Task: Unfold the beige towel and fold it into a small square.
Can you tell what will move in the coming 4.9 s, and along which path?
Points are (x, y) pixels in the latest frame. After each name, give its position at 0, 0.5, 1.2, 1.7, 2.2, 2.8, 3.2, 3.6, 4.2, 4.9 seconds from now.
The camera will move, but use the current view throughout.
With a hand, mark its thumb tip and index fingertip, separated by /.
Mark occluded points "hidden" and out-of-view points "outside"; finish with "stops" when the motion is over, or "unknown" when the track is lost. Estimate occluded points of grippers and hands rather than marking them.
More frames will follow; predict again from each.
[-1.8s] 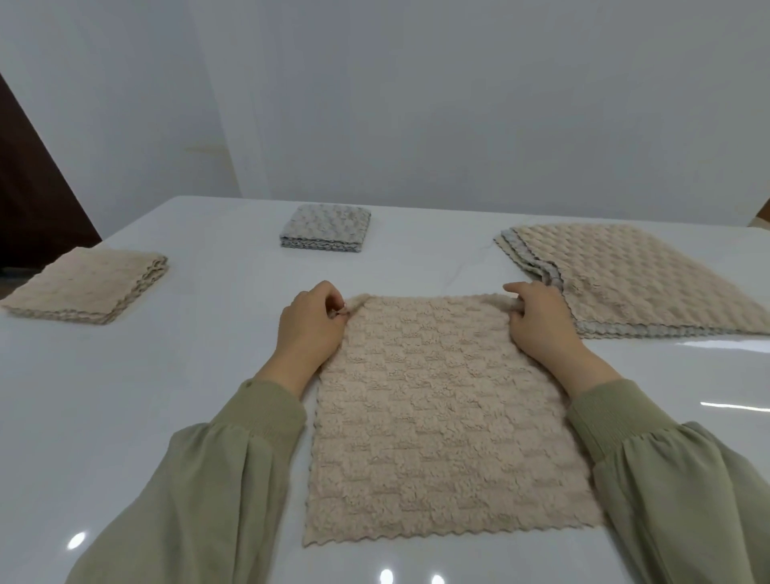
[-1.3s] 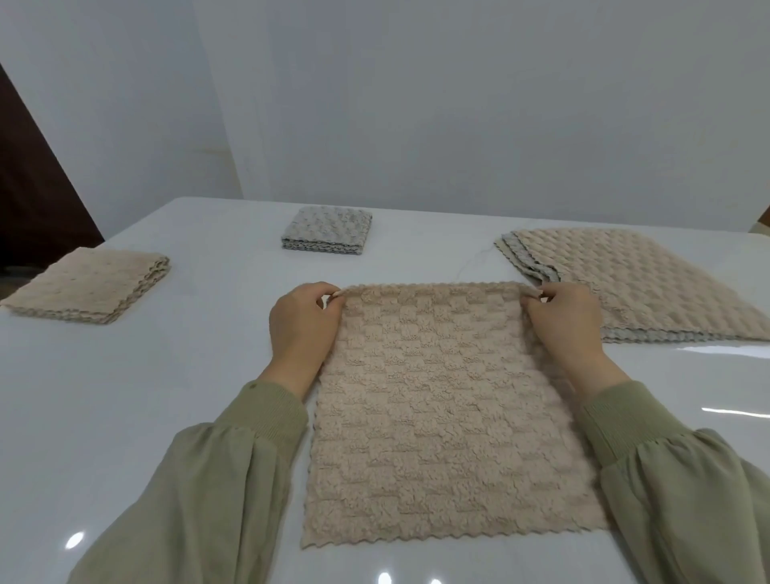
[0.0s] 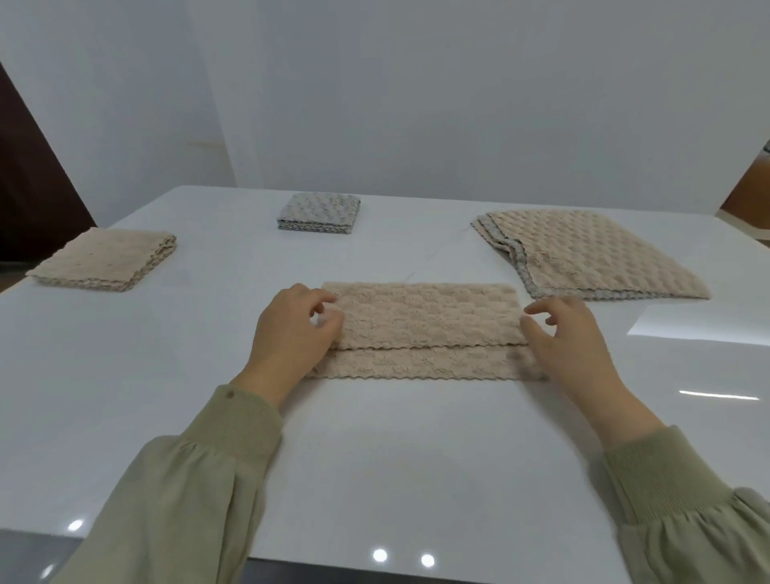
left hand: (340, 308)/(337, 297) (342, 323)/(351, 317) (322, 336)/(332, 336) (324, 347)/(332, 343) (330, 348)/(334, 357) (323, 354)/(334, 354) (320, 361)/(336, 363) (364, 298)/(370, 287) (395, 318)/(381, 287) (385, 319)/(368, 288)
right hand: (521, 317)/(519, 312) (524, 320)/(515, 314) (540, 334)/(526, 329) (535, 343)/(525, 338) (552, 343)/(532, 335) (553, 352)/(535, 347) (557, 358)/(534, 354) (510, 321)/(504, 302) (453, 306)/(460, 284) (448, 310)/(457, 286)

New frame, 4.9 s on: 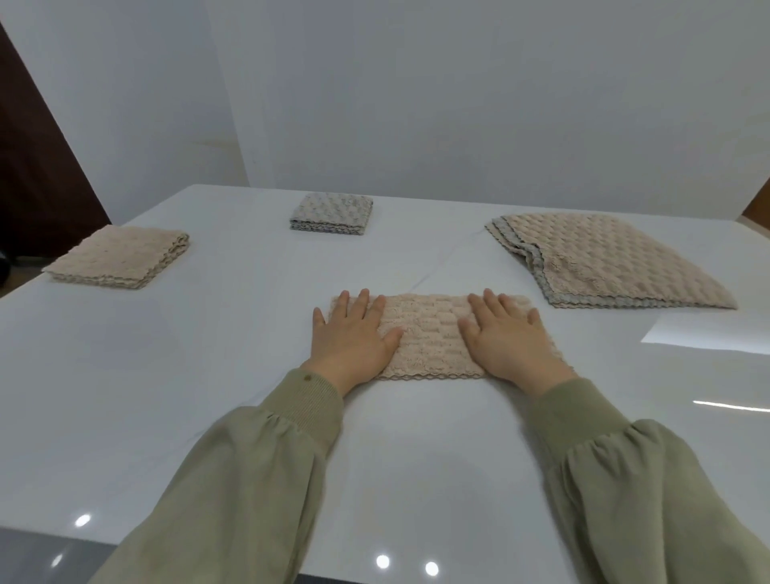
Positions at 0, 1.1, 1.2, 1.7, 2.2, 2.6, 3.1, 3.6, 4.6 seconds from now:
beige textured towel: (433, 335) (443, 341) (443, 341) (415, 346) (441, 365) (440, 375) (438, 376) (442, 384) (442, 381)
left hand: (398, 323)/(381, 291) (377, 374)/(376, 358) (374, 369)/(373, 361) (436, 391)/(437, 401) (430, 356)/(428, 322) (415, 329)/(407, 329) (371, 291)/(368, 286) (378, 279)/(363, 291) (384, 281)/(385, 280)
right hand: (464, 315)/(472, 290) (529, 380)/(527, 393) (521, 390)/(517, 402) (535, 328)/(523, 311) (461, 361)/(471, 326) (480, 339)/(467, 312) (472, 300)/(464, 300) (450, 276)/(453, 283) (447, 288)/(450, 289)

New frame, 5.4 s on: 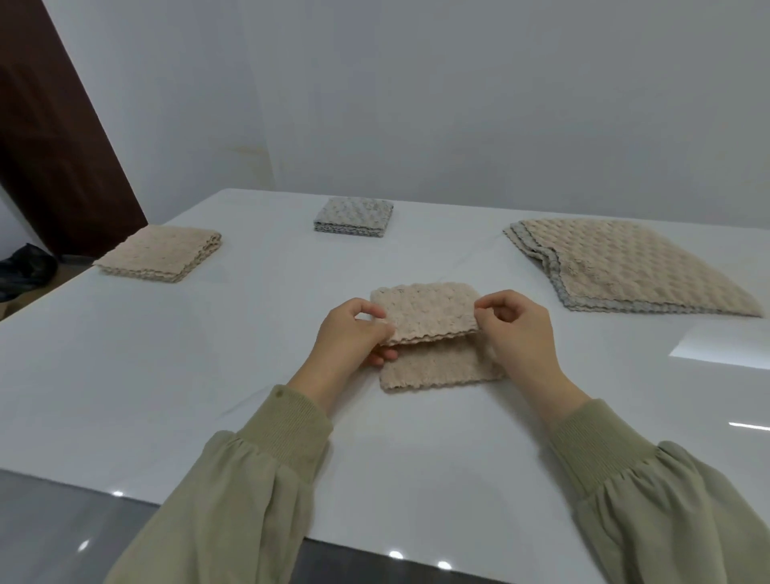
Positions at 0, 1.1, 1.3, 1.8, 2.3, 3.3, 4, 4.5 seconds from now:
beige textured towel: (433, 335) (430, 338) (430, 338) (425, 340) (427, 341) (425, 345) (355, 355) (284, 363)
left hand: (390, 327)/(386, 318) (383, 356)/(390, 352) (382, 358)/(390, 356) (384, 363)/(392, 360) (386, 291)/(377, 295) (413, 330)/(409, 300) (300, 334)/(304, 324) (220, 344)/(226, 323)
right hand: (479, 311)/(473, 310) (491, 351)/(484, 353) (491, 353)/(485, 355) (440, 290)/(432, 265) (404, 330)/(411, 294) (441, 322)/(438, 296) (394, 358)/(388, 347) (313, 371)/(319, 371)

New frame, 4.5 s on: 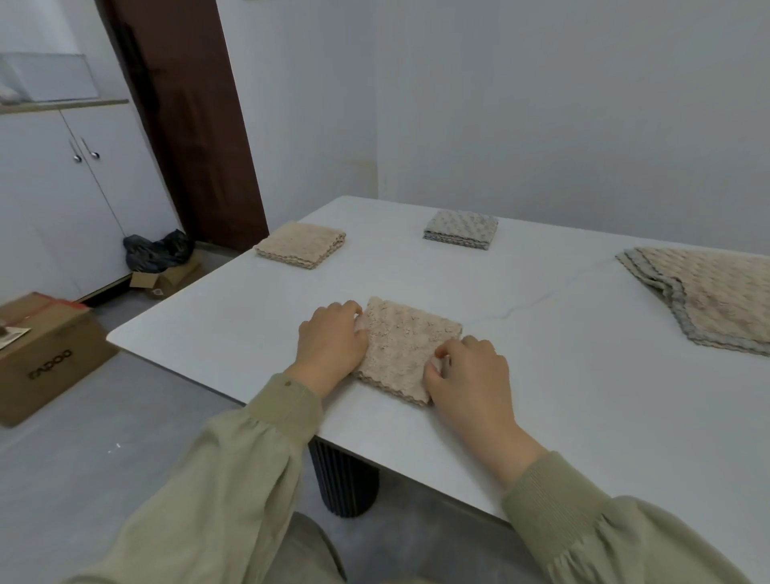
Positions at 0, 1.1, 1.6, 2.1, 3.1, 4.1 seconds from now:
beige textured towel: (403, 348) (376, 347) stops
beige textured towel: (724, 296) (724, 296) (724, 296) outside outside (635, 351)
left hand: (357, 322)/(360, 306) (475, 311)/(477, 292) (625, 316)/(606, 291) (685, 337)/(656, 315) (617, 318)/(616, 301) (690, 357)/(666, 319)
right hand: (437, 356)/(439, 358) (507, 333)/(516, 315) (661, 306)/(670, 275) (746, 325)/(722, 314) outside (717, 350)/(689, 327)

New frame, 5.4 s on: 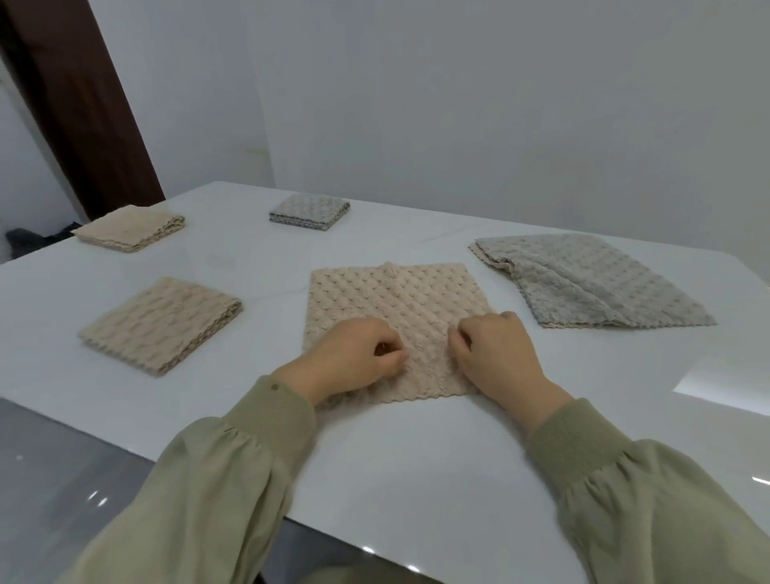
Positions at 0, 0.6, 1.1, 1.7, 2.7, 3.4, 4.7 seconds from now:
beige textured towel: (399, 328) (408, 343) (410, 347) (411, 357) (415, 346) (411, 312) (417, 314)
left hand: (406, 350)/(403, 354) (375, 317)/(376, 300) (358, 299)/(355, 282) (331, 273)/(327, 273) (322, 272)/(332, 268) (326, 286)/(337, 283) (354, 315)/(363, 310)
right hand: (458, 323)/(474, 354) (442, 312)/(454, 319) (456, 303)/(465, 283) (471, 277)/(468, 268) (484, 277)/(489, 280) (495, 278)/(485, 284) (500, 319)/(491, 311)

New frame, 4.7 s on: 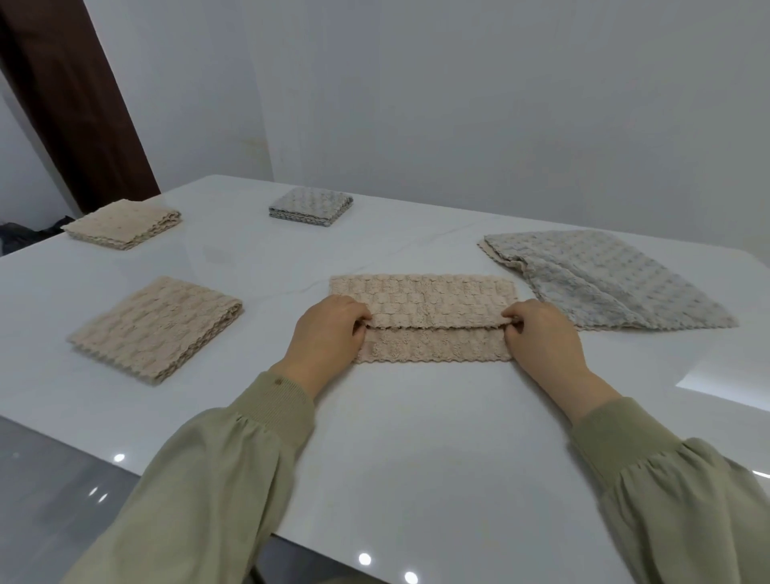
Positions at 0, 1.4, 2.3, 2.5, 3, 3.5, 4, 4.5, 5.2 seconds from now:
beige textured towel: (430, 317) (431, 318) (430, 318) (430, 317) (430, 318) (427, 320) (430, 321) (424, 343) (423, 348)
left hand: (362, 317)/(370, 312) (330, 326)/(340, 321) (327, 333)/(340, 331) (325, 333)/(337, 332) (417, 297)/(415, 279) (370, 305)/(362, 282) (373, 343)/(376, 340) (483, 355)/(478, 377) (378, 300)/(378, 289)
right hand: (515, 322)/(504, 313) (535, 319)/(529, 335) (539, 333)/(542, 352) (540, 334)/(542, 350) (445, 289)/(442, 266) (485, 301)/(492, 283) (490, 346)/(483, 349) (538, 322)/(532, 307) (468, 323)/(465, 327)

